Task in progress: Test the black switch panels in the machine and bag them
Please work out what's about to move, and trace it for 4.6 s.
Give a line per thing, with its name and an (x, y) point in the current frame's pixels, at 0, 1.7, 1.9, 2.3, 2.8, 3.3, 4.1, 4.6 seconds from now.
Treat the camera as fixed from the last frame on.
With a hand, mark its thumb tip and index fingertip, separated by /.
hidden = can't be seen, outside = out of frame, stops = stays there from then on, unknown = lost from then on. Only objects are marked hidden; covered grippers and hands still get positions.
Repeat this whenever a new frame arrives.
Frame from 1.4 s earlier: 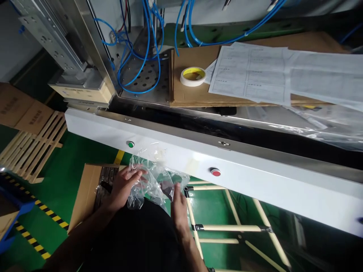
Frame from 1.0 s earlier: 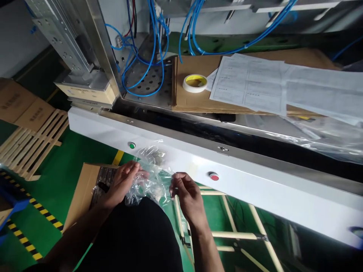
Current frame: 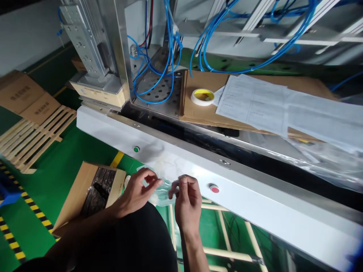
clear plastic bag: (166, 172) hidden hidden hidden (109, 169) (115, 173) (113, 159) (100, 151)

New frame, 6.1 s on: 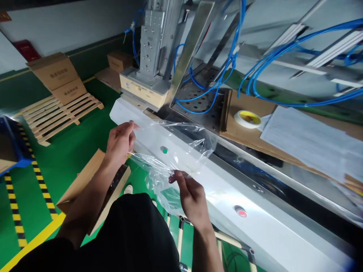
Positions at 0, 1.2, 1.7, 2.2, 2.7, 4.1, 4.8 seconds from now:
clear plastic bag: (172, 150) (169, 156) (170, 163) (171, 166) (175, 165) (217, 169) (208, 169)
left hand: (138, 117)/(137, 128) (143, 163)/(136, 162) (153, 161)/(146, 166) (149, 162)/(141, 169) (139, 157)/(140, 163) (191, 167)/(202, 154) (181, 156)/(180, 141)
right hand: (175, 170)/(169, 181) (182, 170)/(178, 176) (187, 170)/(181, 177) (201, 176)/(189, 178) (210, 180)/(199, 177) (248, 224)/(258, 221) (224, 175)/(245, 167)

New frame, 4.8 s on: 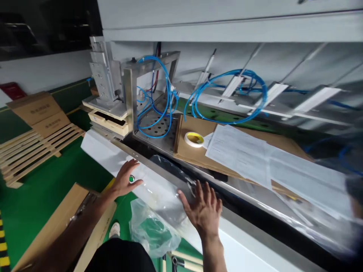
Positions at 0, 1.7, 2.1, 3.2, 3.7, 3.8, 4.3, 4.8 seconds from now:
clear plastic bag: (166, 189) hidden hidden (170, 193) stops
left hand: (141, 178)/(140, 163) (98, 147)/(101, 152) (109, 115)/(110, 112) (128, 194)/(131, 181) (130, 190)/(130, 179) (129, 189)/(130, 178) (137, 187)/(136, 186) (146, 181)/(149, 182)
right hand: (180, 192)/(197, 181) (116, 119)/(120, 117) (122, 126)/(127, 120) outside outside unknown

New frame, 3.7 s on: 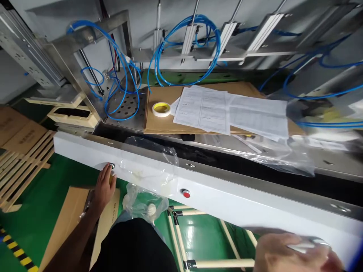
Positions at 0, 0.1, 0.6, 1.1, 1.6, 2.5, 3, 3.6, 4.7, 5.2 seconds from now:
clear plastic bag: (149, 166) (149, 166) (149, 166) (150, 166) (149, 166) (148, 171) (145, 172) (146, 169) (149, 160) (148, 158)
left hand: (115, 175)/(113, 165) (114, 174)/(113, 164) (119, 170)/(118, 169) (122, 162)/(129, 161) (117, 164)/(119, 164) (115, 181)/(117, 170) (109, 179)/(110, 167) (116, 155)/(114, 151) (128, 137)/(124, 139) (124, 134)/(119, 135)

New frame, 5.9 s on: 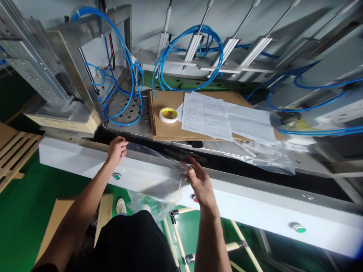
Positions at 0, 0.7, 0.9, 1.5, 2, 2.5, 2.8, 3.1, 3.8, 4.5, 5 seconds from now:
left hand: (130, 140)/(123, 141) (130, 140)/(122, 142) (130, 139)/(122, 142) (138, 138)/(132, 138) (139, 157)/(137, 146) (135, 169)/(135, 149) (132, 166)/(131, 146) (126, 173)/(130, 153) (130, 172)/(133, 153) (130, 173)/(132, 152) (125, 173)/(124, 148)
right hand: (187, 164)/(185, 156) (188, 160)/(188, 176) (195, 160)/(194, 176) (156, 174)/(165, 157) (160, 174)/(170, 156) (195, 156)/(192, 157) (166, 178)/(173, 160) (165, 181)/(175, 162) (174, 183)/(181, 167) (176, 183)/(183, 166) (170, 182)/(182, 164)

